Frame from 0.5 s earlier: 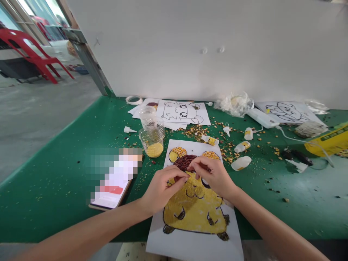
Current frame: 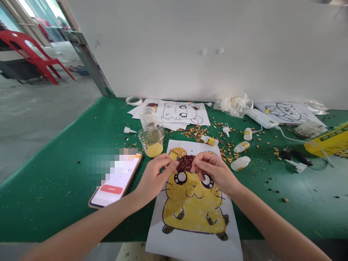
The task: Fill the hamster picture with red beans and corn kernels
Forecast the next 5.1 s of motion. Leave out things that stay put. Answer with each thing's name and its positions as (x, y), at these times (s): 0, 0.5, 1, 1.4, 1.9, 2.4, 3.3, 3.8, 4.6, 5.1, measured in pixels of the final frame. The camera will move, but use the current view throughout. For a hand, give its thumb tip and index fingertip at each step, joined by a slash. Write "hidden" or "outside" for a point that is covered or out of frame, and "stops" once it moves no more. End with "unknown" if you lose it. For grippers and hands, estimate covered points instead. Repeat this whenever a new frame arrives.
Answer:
left hand: (178, 162)/(175, 175) (187, 172)/(184, 171) (187, 174)/(183, 174) (187, 175)/(183, 174) (187, 174)/(184, 174) (188, 174)/(184, 175) (188, 176)/(183, 178) (187, 171)/(186, 177) (186, 169)/(184, 177) (179, 164)/(175, 180)
right hand: (196, 160)/(196, 167) (186, 169)/(188, 181) (187, 172)/(190, 183) (186, 172)/(190, 183) (187, 172)/(190, 183) (187, 172)/(190, 184) (185, 174)/(189, 184) (187, 172)/(190, 185) (188, 171)/(191, 184) (187, 172)/(185, 180)

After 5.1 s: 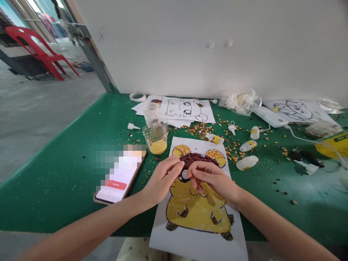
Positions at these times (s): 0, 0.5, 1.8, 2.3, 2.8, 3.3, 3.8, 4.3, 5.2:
left hand: (184, 161)/(179, 177) (192, 172)/(189, 173) (193, 171)/(187, 175) (194, 174)/(188, 175) (194, 177)/(186, 180) (192, 169)/(189, 178) (192, 172)/(193, 168) (192, 173)/(194, 166) (193, 173)/(189, 175)
right hand: (192, 170)/(190, 178) (189, 172)/(191, 178) (191, 172)/(191, 179) (191, 176)/(192, 182) (190, 180)/(191, 187) (192, 173)/(192, 180) (196, 162)/(196, 173) (197, 163)/(196, 169) (191, 170)/(189, 166)

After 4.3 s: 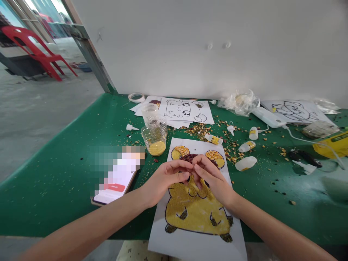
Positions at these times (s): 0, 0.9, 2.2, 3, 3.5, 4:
left hand: (191, 174)/(193, 167) (192, 175)/(188, 177) (193, 177)/(189, 179) (193, 173)/(189, 177) (191, 171)/(191, 178) (189, 169)/(195, 164)
right hand: (196, 164)/(195, 170) (190, 172)/(188, 168) (194, 175)/(188, 171) (190, 171)/(188, 165) (193, 170)/(188, 165) (198, 161)/(195, 164)

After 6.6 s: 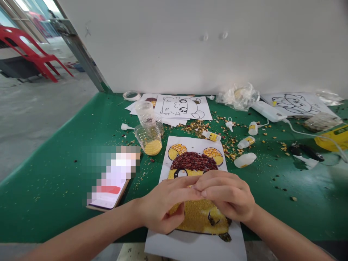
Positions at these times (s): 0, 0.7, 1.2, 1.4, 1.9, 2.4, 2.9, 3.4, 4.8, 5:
left hand: (179, 209)/(206, 197) (180, 208)/(208, 201) (180, 208)/(209, 202) (179, 208)/(209, 202) (179, 207)/(208, 206) (180, 201)/(201, 207) (179, 186)/(197, 185) (178, 186)/(201, 190) (169, 183)/(190, 175) (170, 185)/(190, 179)
right hand: (214, 196)/(199, 199) (212, 197)/(200, 203) (208, 196)/(202, 203) (208, 198)/(201, 201) (207, 196)/(201, 204) (207, 198)/(201, 206) (197, 221)/(203, 207) (196, 203)/(203, 195) (188, 199)/(184, 176) (192, 189)/(190, 179)

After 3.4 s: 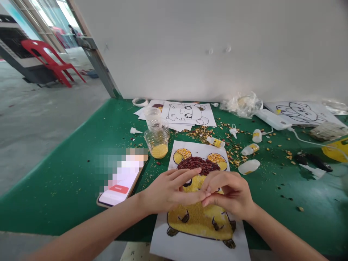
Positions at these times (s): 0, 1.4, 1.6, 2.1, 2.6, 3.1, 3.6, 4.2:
left hand: (183, 188)/(206, 192) (175, 184)/(195, 178) (176, 187)/(195, 181) (176, 187)/(197, 191) (178, 190)/(197, 193) (178, 190)/(195, 190) (177, 189)/(198, 198) (172, 189)/(198, 200)
right hand: (201, 203)/(208, 196) (194, 199)/(190, 178) (197, 190)/(195, 180) (198, 192)/(196, 190) (197, 189)/(195, 192) (198, 187)/(195, 187) (196, 195)/(197, 195) (196, 201)/(198, 199)

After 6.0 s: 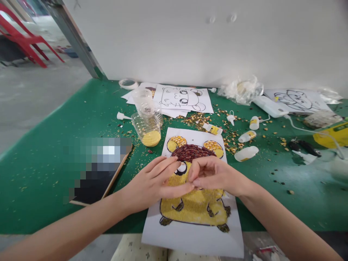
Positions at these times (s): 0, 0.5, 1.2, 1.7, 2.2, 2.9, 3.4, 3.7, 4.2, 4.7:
left hand: (168, 178)/(192, 185) (169, 178)/(194, 186) (168, 176)/(192, 179) (166, 175)/(188, 171) (167, 176)/(188, 172) (164, 173)/(192, 174) (163, 172)/(188, 169) (164, 172)/(187, 170) (166, 172)/(189, 169) (167, 173)/(191, 173)
right hand: (192, 186)/(194, 182) (192, 186)/(195, 183) (191, 175)/(192, 176) (190, 169)/(186, 173) (194, 168)/(189, 174) (214, 134)/(211, 140) (193, 169)/(184, 169) (192, 170)/(185, 173) (190, 166)/(189, 171) (206, 150)/(202, 155)

